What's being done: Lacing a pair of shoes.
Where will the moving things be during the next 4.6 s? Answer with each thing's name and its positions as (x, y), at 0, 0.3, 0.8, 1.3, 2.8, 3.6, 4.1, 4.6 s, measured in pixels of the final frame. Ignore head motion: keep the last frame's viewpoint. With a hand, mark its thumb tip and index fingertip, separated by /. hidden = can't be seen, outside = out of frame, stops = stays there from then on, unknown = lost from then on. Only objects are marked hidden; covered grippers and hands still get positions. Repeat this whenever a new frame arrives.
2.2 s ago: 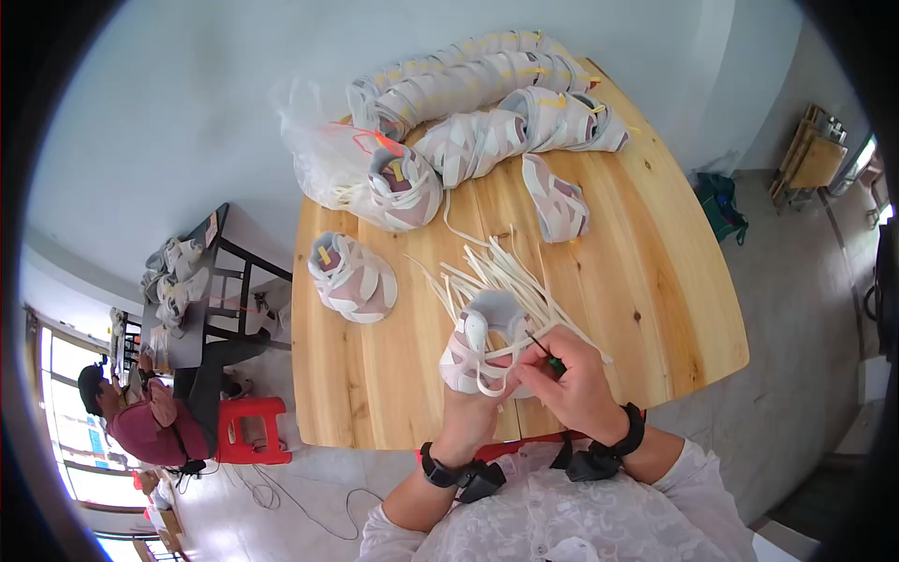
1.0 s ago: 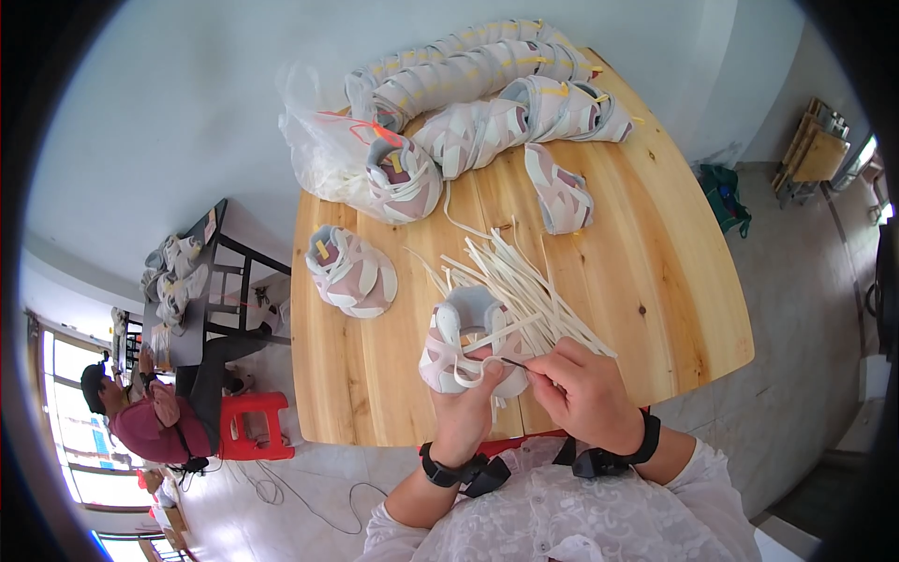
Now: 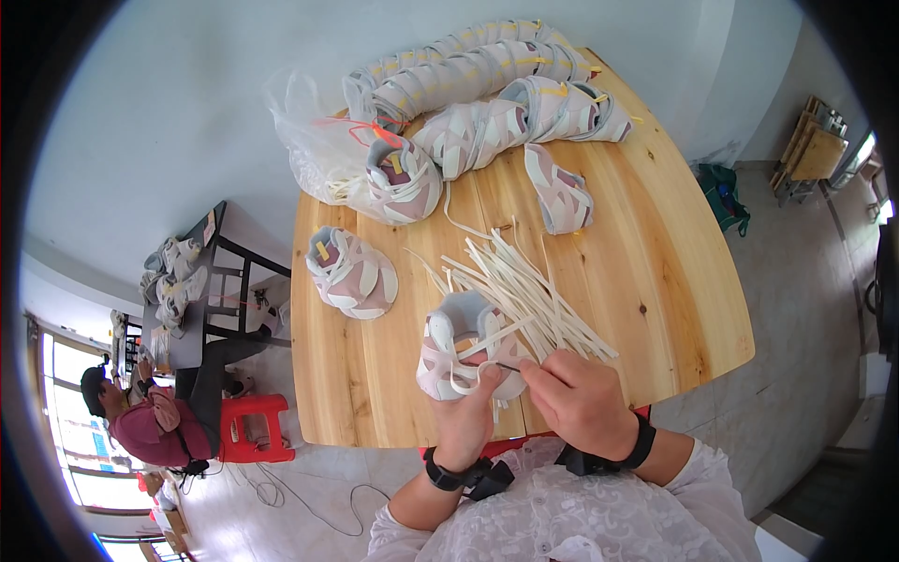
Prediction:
pink and white shoe upper: (468, 346) (465, 351) (466, 342) (466, 338) (435, 325) (479, 369) (486, 357) (467, 354)
green-handled lacing awl: (515, 370) hidden hidden hidden (537, 362) (535, 346) (534, 336) (539, 338)
white shoelace: (472, 362) (480, 372) (492, 364) (496, 362) (458, 334) (502, 391) (512, 376) (489, 371)
left hand: (495, 367)/(447, 328) (500, 370)/(483, 351) (498, 359)/(493, 342) (500, 352)/(496, 338) (470, 331)/(464, 313) (504, 369)/(494, 334) (517, 385)/(514, 354) (502, 380)/(492, 362)
right hand: (541, 386)/(530, 369) (534, 384)/(528, 374) (524, 378)/(519, 366) (524, 372)/(517, 364) (549, 370)/(551, 355) (523, 359)/(526, 350) (525, 341)/(526, 328) (520, 340)/(519, 311)

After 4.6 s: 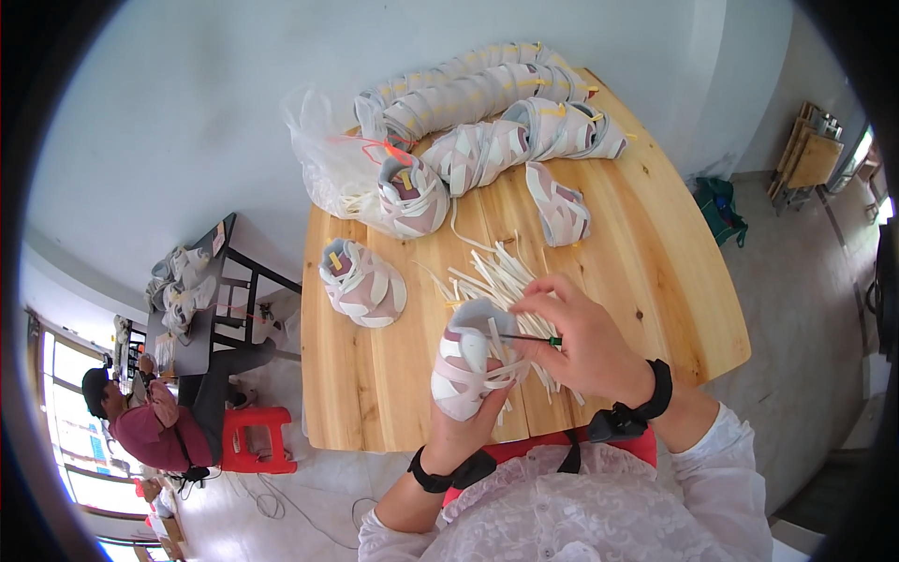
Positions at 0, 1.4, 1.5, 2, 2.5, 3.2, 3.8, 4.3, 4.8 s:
pink and white shoe upper: (473, 358) (495, 357) (505, 358) (515, 360) (494, 353) (486, 340) (483, 344) (485, 356) (485, 357)
green-handled lacing awl: (541, 340) (543, 347) (549, 334) (545, 345) (573, 353) (509, 364) (530, 372) (558, 333) (555, 347)
white shoelace: (494, 374) (516, 371) (524, 372) (523, 373) (517, 359) (502, 383) (499, 385) (507, 363) (512, 355)
left hand: (506, 383)/(497, 365) (522, 387)/(505, 345) (519, 390)/(503, 347) (493, 357)/(502, 338) (474, 357)/(480, 337) (492, 363)/(489, 341) (485, 364)/(484, 340) (475, 362)/(477, 340) (483, 370)/(479, 344)
right hand: (523, 342)/(522, 315) (525, 349)/(530, 337) (533, 335)/(536, 327) (537, 353)/(540, 345) (557, 356)/(554, 341) (510, 371)/(513, 362) (518, 374)/(517, 363) (543, 352)/(534, 325) (538, 359)/(537, 350)

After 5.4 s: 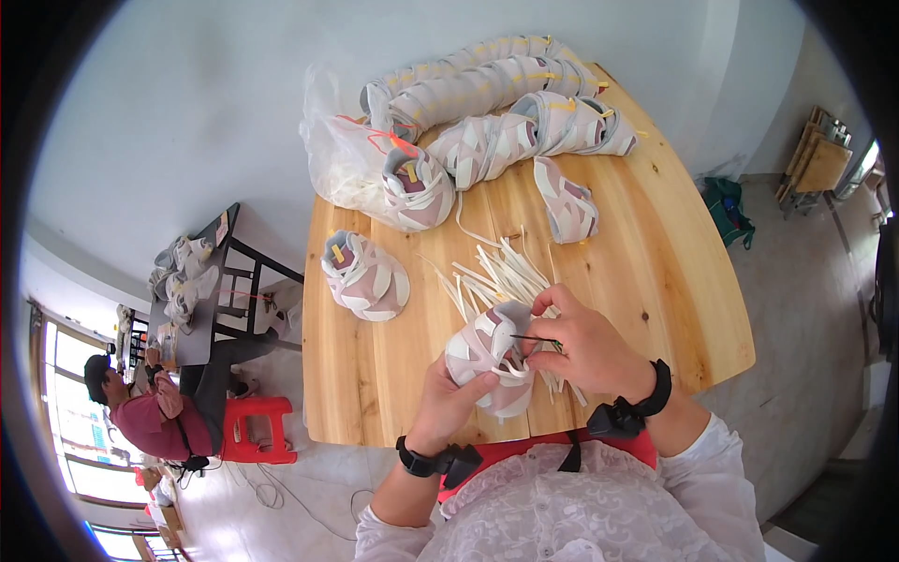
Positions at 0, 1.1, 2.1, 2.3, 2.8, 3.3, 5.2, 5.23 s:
pink and white shoe upper: (493, 358) (492, 339) (481, 363) (484, 363) (492, 356) (495, 356) (477, 352) (477, 352)
green-handled lacing awl: (544, 340) (539, 374) (529, 366) (527, 364) (549, 344) (556, 334) (528, 369) (528, 369)
white shoelace: (513, 365) (502, 369) (492, 359) (492, 363) (506, 349) (511, 346) (494, 348) (494, 348)
left hand: (494, 376)/(492, 343) (492, 360)/(493, 334) (464, 349)/(467, 323) (462, 343)/(471, 321) (514, 373)/(498, 332) (518, 374)/(503, 331) (503, 365)/(492, 339) (502, 364)/(491, 339)
right hand: (535, 363)/(532, 345) (526, 378)/(527, 374) (531, 368)/(518, 352) (528, 377)/(519, 360) (527, 359)/(528, 349) (533, 349)/(536, 344) (548, 375)/(547, 368) (547, 376)/(546, 369)

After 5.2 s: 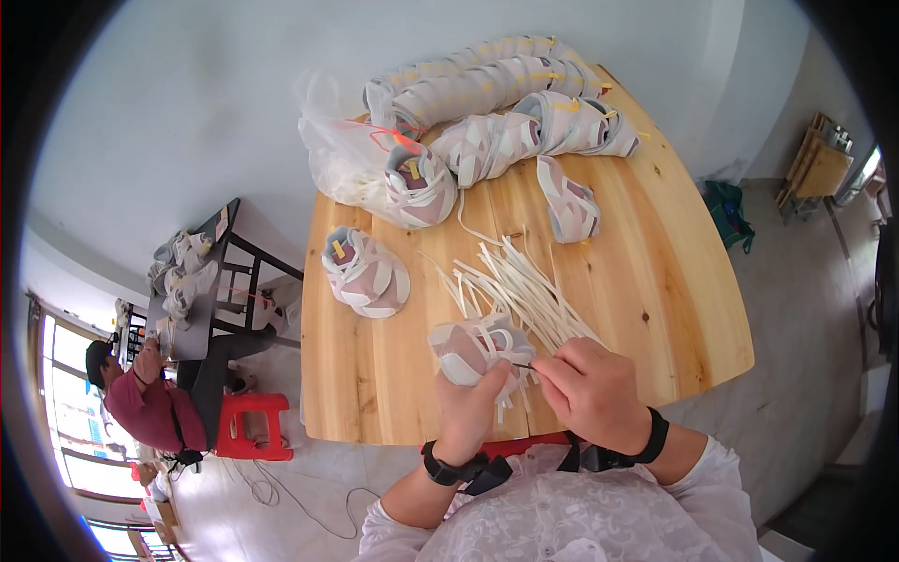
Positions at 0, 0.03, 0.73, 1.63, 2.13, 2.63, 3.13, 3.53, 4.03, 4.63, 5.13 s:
pink and white shoe upper: (478, 350) (477, 350) (474, 349) (479, 345) (471, 332) (475, 333) (460, 322) (468, 352) (495, 362) (483, 354) (508, 343)
green-handled lacing awl: (528, 367) (528, 367) hidden (540, 359) (535, 365) (537, 358) (539, 351) (540, 345) (557, 322) (549, 355) (555, 350)
white shoelace: (494, 346) (494, 346) (497, 347) (505, 342) (496, 333) (501, 334) (485, 327) (490, 365) (518, 364) (503, 357) (521, 375)
left hand: (503, 363)/(492, 337) (503, 362)/(492, 337) (503, 365)/(494, 349) (503, 360)/(496, 348) (499, 352)/(491, 335) (503, 349)/(496, 335) (496, 336)/(484, 322) (500, 355)/(494, 316) (526, 377)/(508, 332) (518, 389)/(505, 344) (499, 387)/(497, 336)
right hand: (548, 373)/(547, 366) (547, 374)/(546, 367) (542, 381)/(536, 366) (534, 368)/(526, 353) (534, 365)/(519, 348) (527, 364)/(525, 356) (532, 365)/(531, 356) (521, 357)/(523, 347) (536, 327)/(541, 322) (527, 371)/(525, 350) (555, 351)/(548, 335)

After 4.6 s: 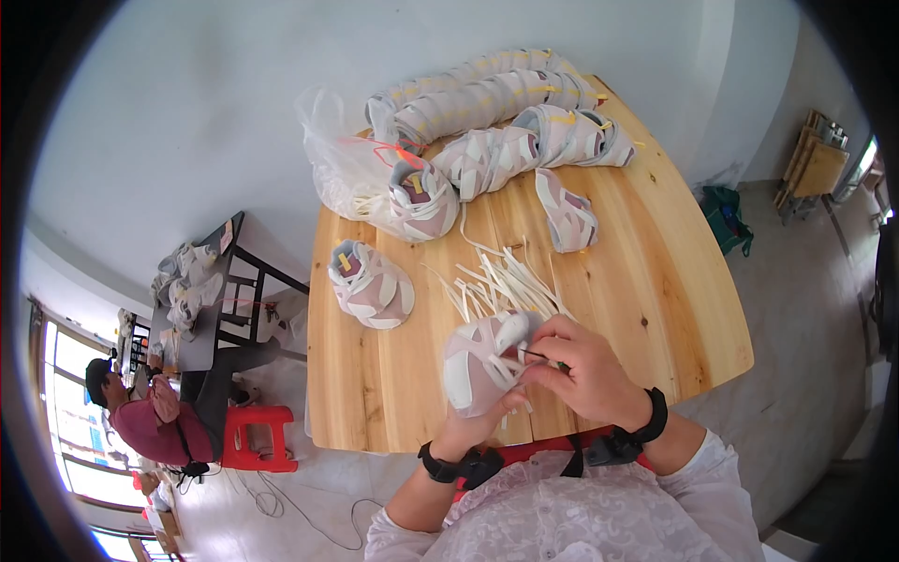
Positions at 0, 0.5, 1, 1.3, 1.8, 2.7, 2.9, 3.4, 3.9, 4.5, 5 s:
pink and white shoe upper: (486, 362) (510, 351) (512, 351) (510, 347) (503, 347) (494, 351) (496, 351) (500, 350) (504, 344) (512, 341) (503, 348)
green-handled lacing awl: (551, 361) (556, 355) (549, 354) (548, 375) (564, 374) (567, 371) (550, 378) (552, 372) (548, 376) (553, 356) (563, 339)
white shoelace: (506, 364) (524, 381) (527, 377) (526, 374) (522, 370) (507, 362) (507, 366) (514, 377) (520, 393) (522, 374) (524, 358)
left hand: (521, 395)/(508, 352) (503, 394)/(499, 344) (509, 377)/(511, 348) (521, 389)/(515, 362) (505, 384)/(498, 352) (480, 366)/(483, 338) (489, 370)/(490, 338) (504, 374)/(497, 343) (518, 374)/(512, 352) (525, 378)/(506, 335) (500, 370)/(499, 337)
right hand: (529, 377)/(527, 356) (556, 357)/(549, 341) (559, 362)/(555, 347) (551, 367)/(543, 351) (546, 357)/(544, 335) (541, 362)/(543, 341) (525, 365)/(523, 353) (531, 376)/(530, 367) (533, 375)/(535, 369) (539, 364)/(538, 350) (552, 331)/(542, 314)

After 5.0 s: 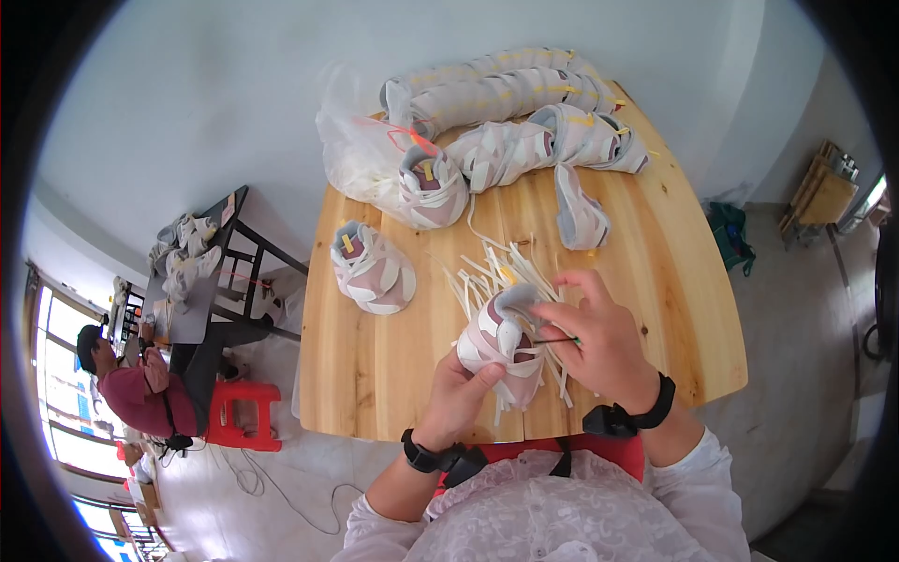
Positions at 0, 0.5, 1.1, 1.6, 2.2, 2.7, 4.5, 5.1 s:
pink and white shoe upper: (503, 344) (490, 340) (491, 343) (486, 337) (497, 348) (498, 351) (493, 348) (487, 351)
green-handled lacing awl: (565, 340) (564, 336) (540, 354) (535, 324) (538, 342) (539, 339) hidden (533, 345)
white shoelace: (523, 355) (509, 352) (506, 390) (505, 363) hidden hidden (511, 371) (503, 349)
left hand: (498, 366)/(499, 332) (481, 366)/(481, 328) (500, 371)/(493, 342) (491, 366)/(481, 333) (523, 389)/(513, 341) (527, 394)/(526, 352) (494, 376)/(487, 331) (470, 345)/(483, 326)
right hand: (554, 330)/(546, 313) (546, 329)/(541, 303) (532, 354)/(529, 329) (526, 338)/(528, 323) (536, 346)/(531, 335) (532, 343)/(531, 333) (524, 346)/(521, 334) (526, 350)/(525, 345)

